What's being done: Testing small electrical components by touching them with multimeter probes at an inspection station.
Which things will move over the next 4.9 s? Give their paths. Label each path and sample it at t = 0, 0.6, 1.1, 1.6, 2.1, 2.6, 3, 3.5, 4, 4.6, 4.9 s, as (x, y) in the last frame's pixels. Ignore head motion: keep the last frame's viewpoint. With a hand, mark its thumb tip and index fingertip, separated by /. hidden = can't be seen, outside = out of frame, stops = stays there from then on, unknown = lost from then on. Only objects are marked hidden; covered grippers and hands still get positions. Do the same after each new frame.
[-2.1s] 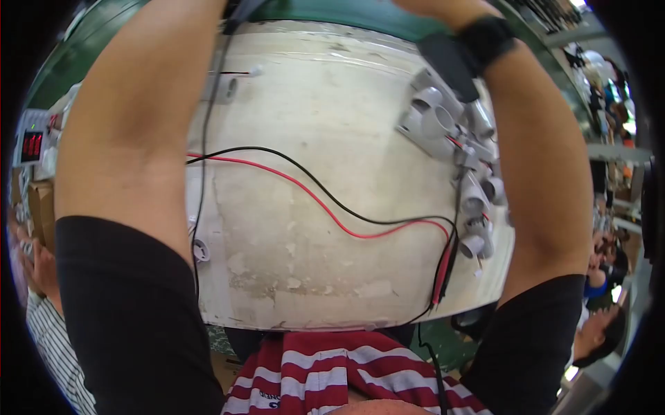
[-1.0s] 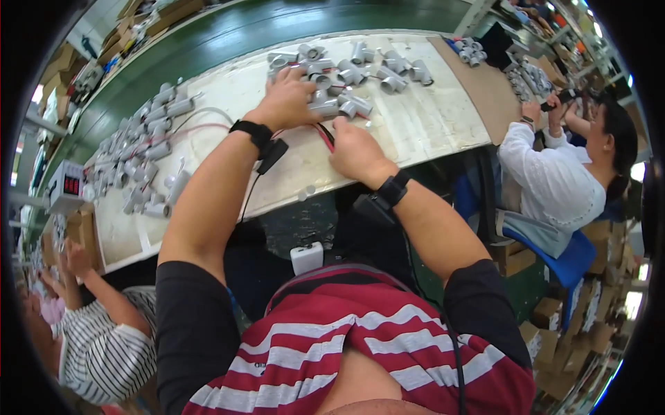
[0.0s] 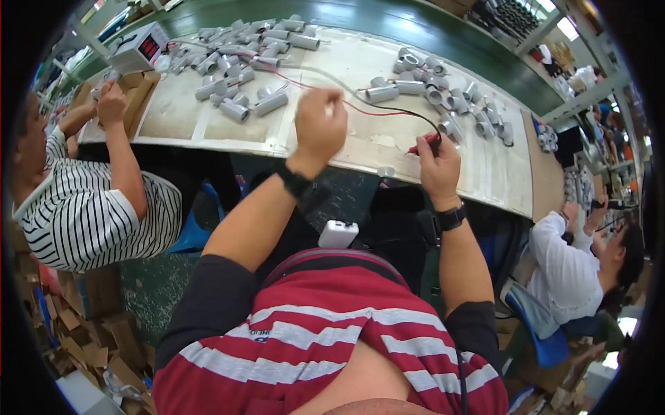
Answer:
red and black test probes: (428, 144) (436, 150) (430, 143) (396, 136) (391, 137) (389, 138) (393, 138) (382, 140) stops
gray T-shaped component: (381, 92) (373, 121) (367, 143) (337, 136) stops
left hand: (345, 103)/(346, 97) (386, 102)/(387, 91) (361, 156)/(369, 140) (332, 131)/(338, 124) (340, 147)/(336, 124) (342, 147)/(337, 125) (343, 148)/(337, 126) stops
right hand: (422, 140)/(425, 143) (415, 146)/(420, 149) (413, 137)/(416, 147) (379, 132)/(385, 135) (372, 129)/(372, 133) (372, 129)/(372, 132) (378, 132)/(384, 132) (365, 131)/(367, 133) stops

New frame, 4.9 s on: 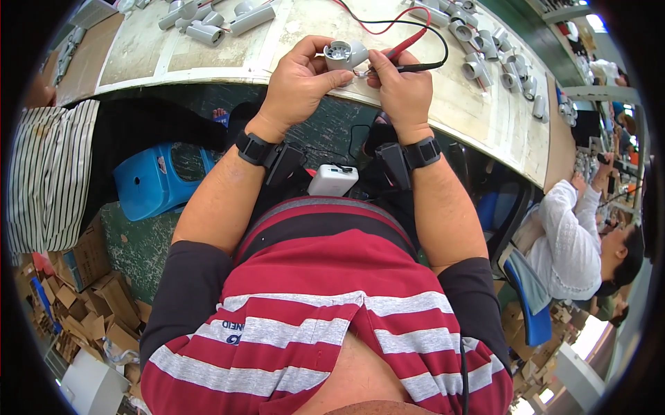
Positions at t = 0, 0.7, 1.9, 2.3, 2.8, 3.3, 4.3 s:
red and black test probes: (397, 61) (393, 57) (393, 49) (454, 66) (454, 68) (457, 72) (414, 51)
gray T-shaped component: (344, 57) (345, 57) (339, 44) (285, 10) (274, 11) stops
gray T-shaped component: (429, 15) (429, 15) (429, 15) (429, 15) (429, 15) (408, 24) (350, 58)
left hand: (349, 73)/(341, 46) (349, 76)/(342, 47) (352, 58)/(335, 33) (291, 8)/outside (433, 49)/(439, 32) (426, 19)/(427, 17) (347, 55)/(349, 38)
right hand: (371, 53)/(373, 58) (369, 53)/(370, 59) (369, 46)/(368, 55) (435, 58)/(439, 64) (439, 61)/(440, 67) (440, 63)/(440, 71) (395, 38)/(388, 46)

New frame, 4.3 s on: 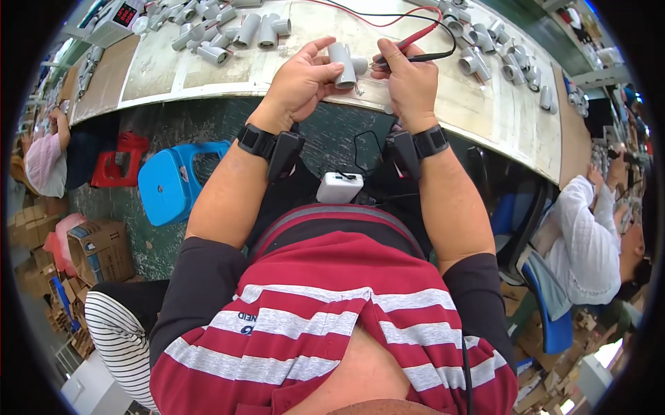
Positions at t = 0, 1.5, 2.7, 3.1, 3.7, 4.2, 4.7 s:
red and black test probes: (405, 52) (388, 60) (391, 54) (391, 52) (414, 56) (430, 62) (475, 15)
gray T-shaped component: (345, 65) (334, 61) (334, 61) (335, 60) (274, 22) (269, 14) (261, 20)
gray T-shaped component: (474, 64) (474, 64) (474, 64) (474, 64) (474, 64) (474, 64) (423, 59)
left hand: (341, 63)/(344, 47) (345, 71)/(326, 48) (350, 70)/(334, 45) (349, 66)/(333, 41) (321, 30)/(314, 15) (281, 15)/(275, 7) (471, 84)/(484, 79)
right hand: (384, 41)/(381, 51) (360, 57)/(366, 63) (364, 51)/(372, 61) (366, 49)/(373, 59) (389, 44)/(387, 53) (413, 60)/(422, 67) (466, 20)/(476, 23)

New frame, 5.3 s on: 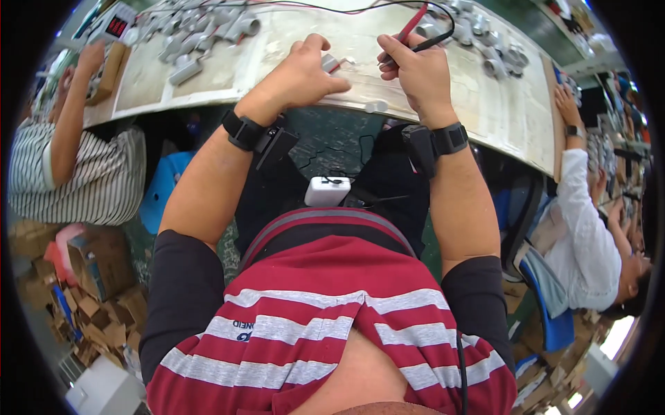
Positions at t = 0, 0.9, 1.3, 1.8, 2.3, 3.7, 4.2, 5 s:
red and black test probes: (408, 41) (358, 47) stops
gray T-shaped component: (329, 64) (304, 74) (305, 74) (310, 73) (309, 75) (306, 73) (304, 66) (305, 66)
left hand: (336, 75)/(324, 45) (311, 58)/(316, 74) (314, 55)/(320, 75) (319, 55)/(321, 77) (322, 57)/(321, 81) (325, 86)/(318, 69) (323, 81)/(315, 71) (326, 77)/(319, 69)
right hand: (382, 36)/(381, 43) (334, 47)/(334, 52) (327, 52)/(329, 58) (329, 51)/(333, 56) (330, 52)/(332, 57) (327, 55)/(332, 60) (327, 53)/(334, 58) (330, 49)/(335, 56)

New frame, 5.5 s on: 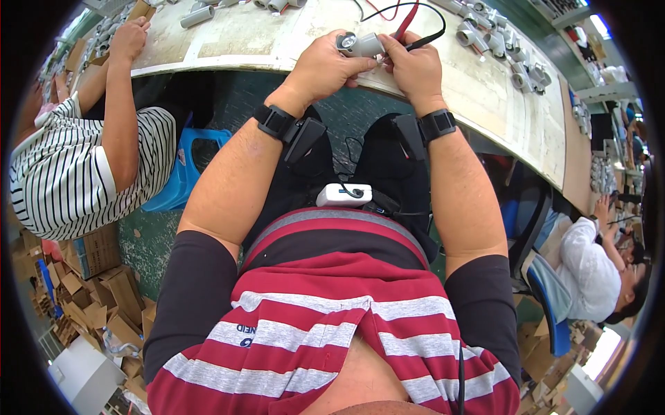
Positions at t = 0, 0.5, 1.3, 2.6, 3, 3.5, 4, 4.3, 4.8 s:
red and black test probes: (405, 39) (438, 47) hidden (414, 33) (409, 35) stops
gray T-shaped component: (359, 45) (305, 22) (261, 36) (261, 36) (261, 36) (261, 36) hidden hidden hidden
gray T-shaped component: (471, 38) (472, 38) (475, 38) (372, 54) (373, 54) (371, 54) (370, 53) (372, 53) (370, 44)
left hand: (374, 63)/(363, 53) (325, 34)/(295, 21) (456, 42)/(469, 32) (380, 28)/(377, 50) (382, 28)/(379, 50) (378, 29)/(377, 49) (376, 27)/(376, 48) (377, 27)/(377, 48) (380, 57)/(368, 31)
right hand: (381, 37)/(382, 47) (418, 33)/(411, 37) outside (392, 29)/(390, 34) (386, 34)/(386, 39) stops

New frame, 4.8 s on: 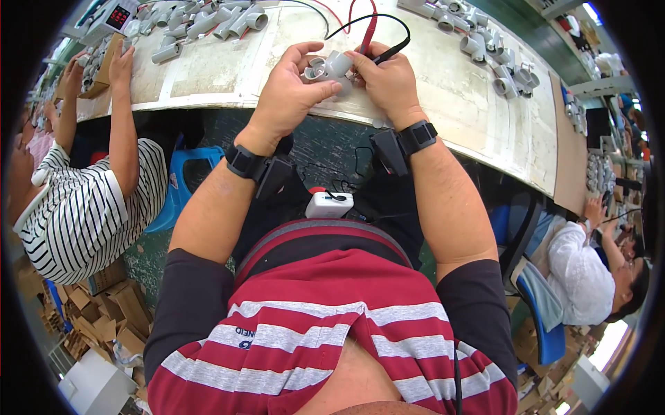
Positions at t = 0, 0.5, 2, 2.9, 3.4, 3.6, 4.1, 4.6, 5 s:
red and black test probes: (372, 51) (376, 48) (403, 59) (405, 67) (416, 51) (450, 5) (482, 5) (464, 49) (451, 63)
gray T-shaped component: (418, 6) (418, 6) (418, 6) (418, 6) (418, 6) (418, 6) (419, 26) (389, 72) (371, 77)
left hand: (341, 83)/(330, 54) (349, 90)/(336, 60) (206, 60)/(180, 20) unknown
right hand: (349, 56)/(350, 58) (350, 51)/(353, 55) (378, 49)/(375, 53) (374, 64)/(374, 72) (396, 44)/(400, 50) (438, 4)/(445, 4) (468, 2)/(473, 1) (441, 43)/(446, 48) (425, 54)/(423, 60)

